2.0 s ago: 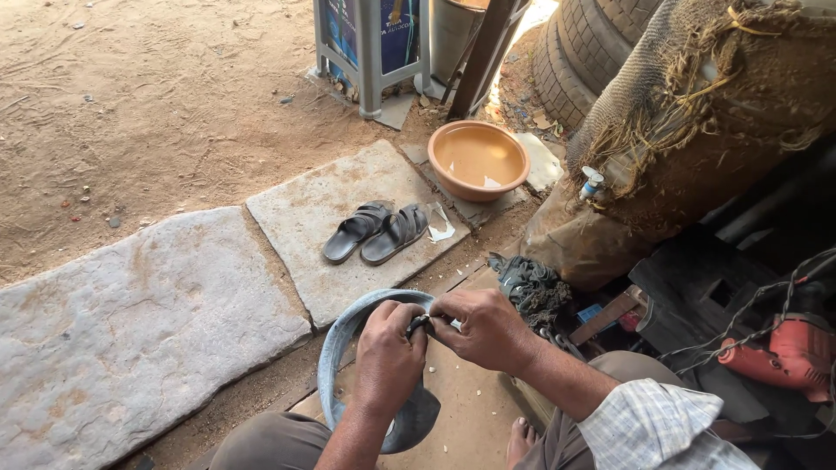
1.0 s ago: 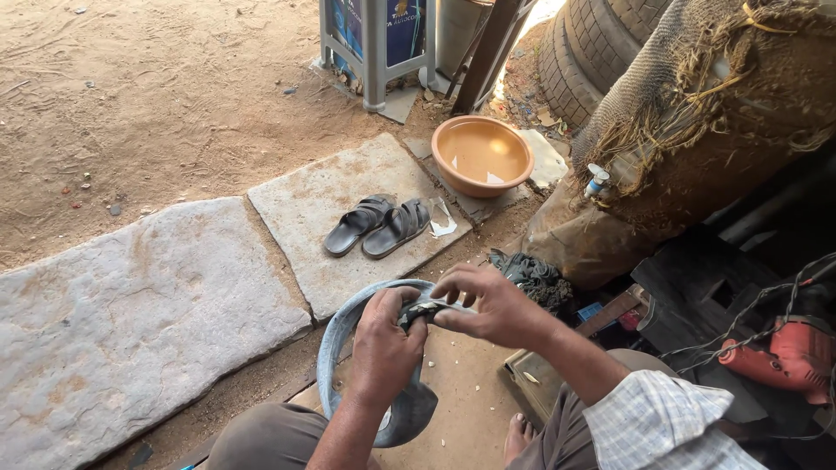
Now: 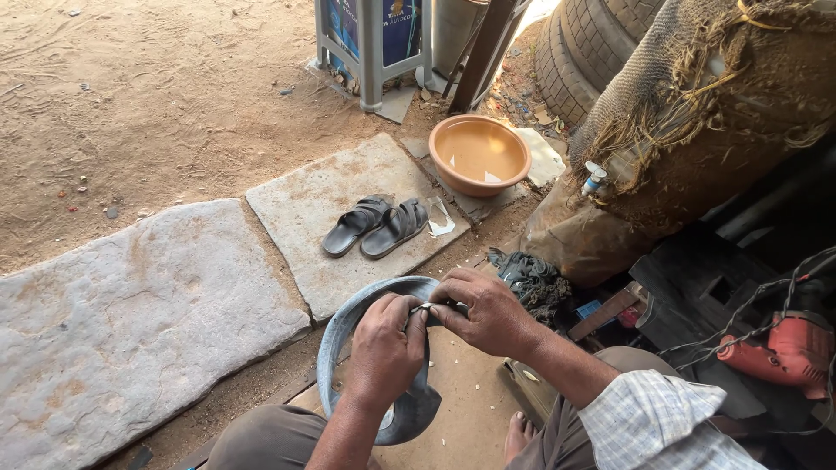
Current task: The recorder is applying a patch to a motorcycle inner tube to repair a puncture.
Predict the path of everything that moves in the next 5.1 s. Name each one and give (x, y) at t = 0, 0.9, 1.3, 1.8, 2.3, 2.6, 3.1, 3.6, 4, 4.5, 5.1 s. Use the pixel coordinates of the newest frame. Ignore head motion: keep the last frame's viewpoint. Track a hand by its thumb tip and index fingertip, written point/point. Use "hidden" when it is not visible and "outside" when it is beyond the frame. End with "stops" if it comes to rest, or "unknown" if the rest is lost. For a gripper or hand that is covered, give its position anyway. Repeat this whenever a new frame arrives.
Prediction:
grey rubber inner tube: (421, 300) (419, 299) (421, 302) (431, 305) (431, 318) (431, 320) (432, 313) (411, 304) (414, 303) (423, 305) (431, 321)
left hand: (424, 314)/(420, 305) (423, 314)/(419, 308) (427, 318)/(423, 315) (438, 328)/(436, 317) (440, 336)/(430, 292) (441, 338)/(425, 284) (438, 334)/(419, 274) (415, 314)/(399, 281) (423, 318)/(411, 283) (431, 321)/(426, 299) (426, 309)/(423, 302)
right hand: (434, 313)/(436, 302) (434, 313)/(434, 300) (436, 319)/(437, 309) (447, 320)/(455, 316) (450, 325)/(456, 319) (453, 336)/(455, 320) (457, 307)/(464, 304) (437, 308)/(444, 297) (440, 316)/(433, 296) (440, 311)/(438, 298) (438, 310)/(437, 297)

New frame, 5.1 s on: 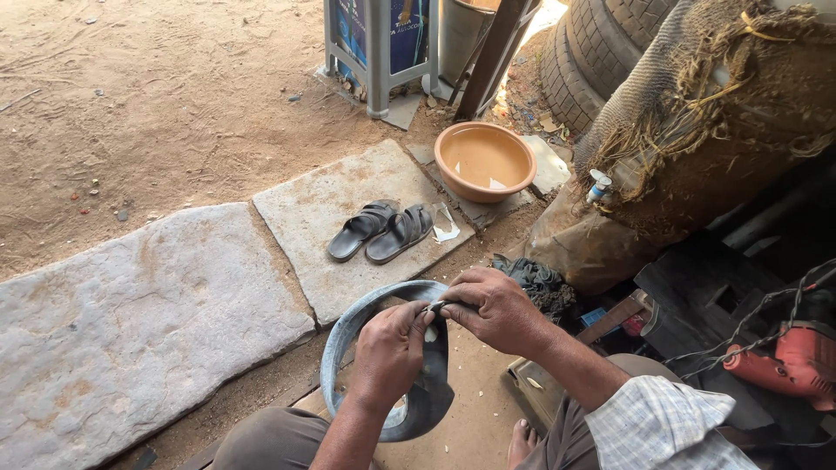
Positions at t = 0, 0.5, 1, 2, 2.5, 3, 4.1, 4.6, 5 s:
grey rubber inner tube: (435, 326) (437, 337) (427, 346) (436, 358) (439, 363) (432, 343) (434, 294) (435, 306) (457, 314)
left hand: (430, 314)/(428, 307) (416, 309)/(418, 307) (420, 325)/(416, 291) (431, 322)/(430, 317) (431, 319)/(422, 322) (426, 313)/(437, 325) (443, 321)/(426, 278) (456, 321)/(417, 305) (429, 323)/(435, 311)
right hand: (442, 315)/(441, 302) (445, 318)/(442, 304) (440, 329)/(429, 303) (440, 325)/(441, 312) (444, 333)/(439, 318) (447, 303)/(447, 294) (464, 287)/(449, 290) (453, 289)/(443, 288) (472, 294)/(467, 296)

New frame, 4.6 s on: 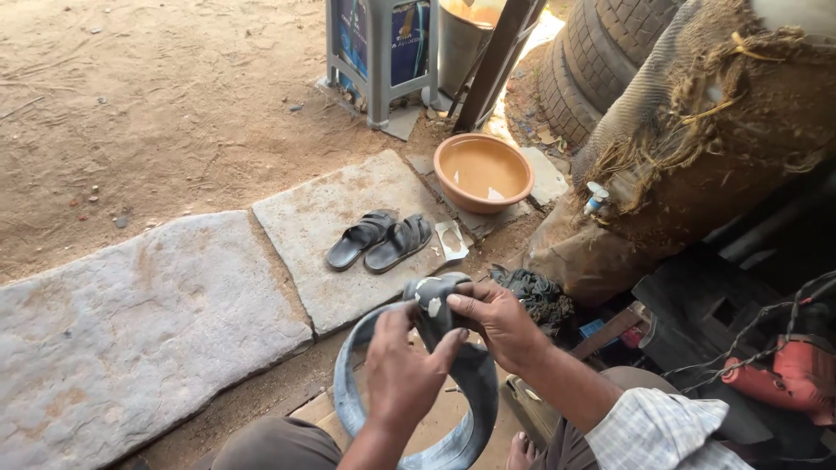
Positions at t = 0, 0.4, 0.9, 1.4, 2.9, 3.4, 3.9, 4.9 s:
grey rubber inner tube: (439, 316) (461, 325) (426, 346) (434, 346) (442, 361) (448, 350) (429, 354) (431, 351)
left hand: (460, 332)/(421, 314) (432, 333)/(439, 321) (402, 320)/(409, 304) (416, 317)/(414, 307) (430, 328)/(424, 322) (446, 331)/(445, 337) (419, 320)/(429, 320) (421, 327)/(419, 324)
right hand: (457, 299)/(447, 298) (476, 304)/(471, 306) (432, 347)/(426, 300) (431, 333)/(431, 298) (436, 328)/(436, 328) (445, 310)/(447, 304) (434, 328)/(434, 316) (432, 333)/(426, 317)

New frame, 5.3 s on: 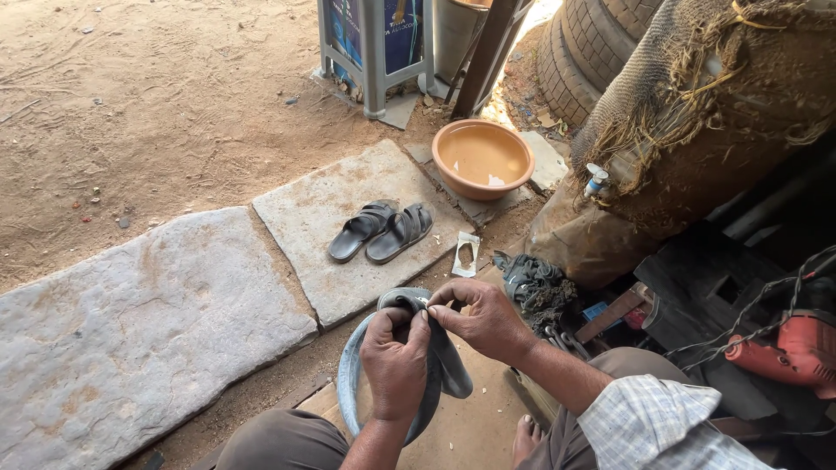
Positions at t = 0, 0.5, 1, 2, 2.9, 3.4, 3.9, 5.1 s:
grey rubber inner tube: (435, 337) (425, 335) (425, 305) (420, 310) (433, 321) (435, 324) (435, 325) (426, 325)
left hand: (423, 314)/(418, 314) (407, 310)/(404, 303) (422, 311)/(412, 296) (415, 309)/(415, 300) (426, 314)/(422, 308) (429, 315)/(426, 311) (429, 317)/(424, 313) (411, 312)/(408, 303)
right hand: (434, 311)/(434, 307) (423, 326)/(425, 295) (424, 320)/(428, 277) (428, 324)/(429, 299) (438, 313)/(435, 306) (436, 315)/(437, 308) (438, 312)/(441, 307) (429, 318)/(430, 298)

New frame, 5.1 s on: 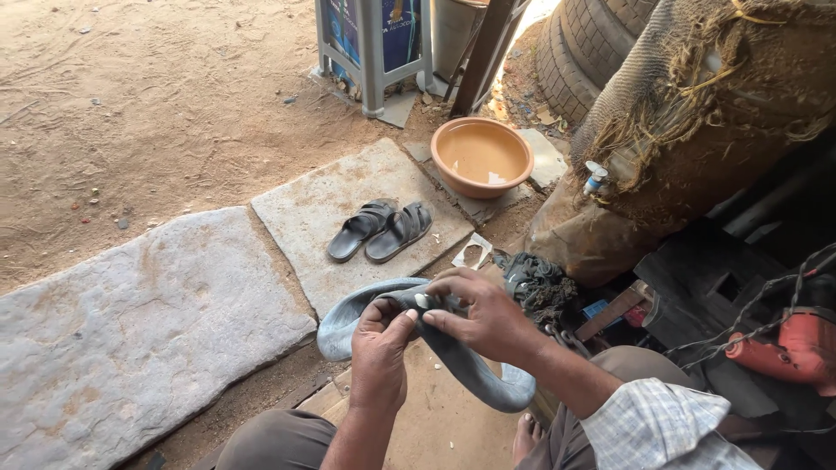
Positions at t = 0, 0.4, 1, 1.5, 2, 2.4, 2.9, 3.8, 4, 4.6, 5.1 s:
left hand: (411, 310)/(408, 302) (419, 312)/(415, 303) (419, 307)/(418, 300) (421, 310)/(418, 309) (424, 310)/(419, 312) (423, 312)/(420, 314) (425, 312)/(420, 315) (420, 318)/(415, 310) stops
right hand: (429, 317)/(430, 297) (432, 322)/(431, 303) (429, 317)/(430, 314) (429, 322)/(426, 311) (434, 319)/(430, 312) (433, 318)/(429, 314) (435, 311)/(429, 314) (433, 311)/(436, 311) stops

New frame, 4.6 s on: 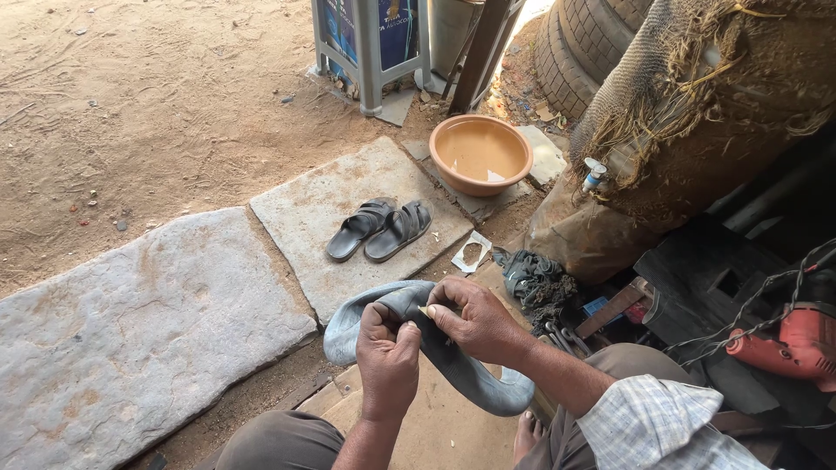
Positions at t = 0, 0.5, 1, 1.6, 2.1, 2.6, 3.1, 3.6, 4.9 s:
left hand: (414, 321)/(407, 312) (413, 323)/(406, 312) (411, 322)/(406, 311) (410, 320)/(405, 311) (400, 310)/(391, 304) (417, 313)/(419, 304) (415, 309)/(419, 307) (420, 305)/(417, 311) (401, 304)/(397, 299)
right hand: (431, 310)/(433, 312) (432, 308)/(434, 309) (434, 308)/(434, 308) (434, 305)/(434, 308) (431, 302)/(429, 275) (438, 294)/(433, 284) (423, 324)/(418, 295) (430, 312)/(425, 304) (413, 327)/(425, 296)

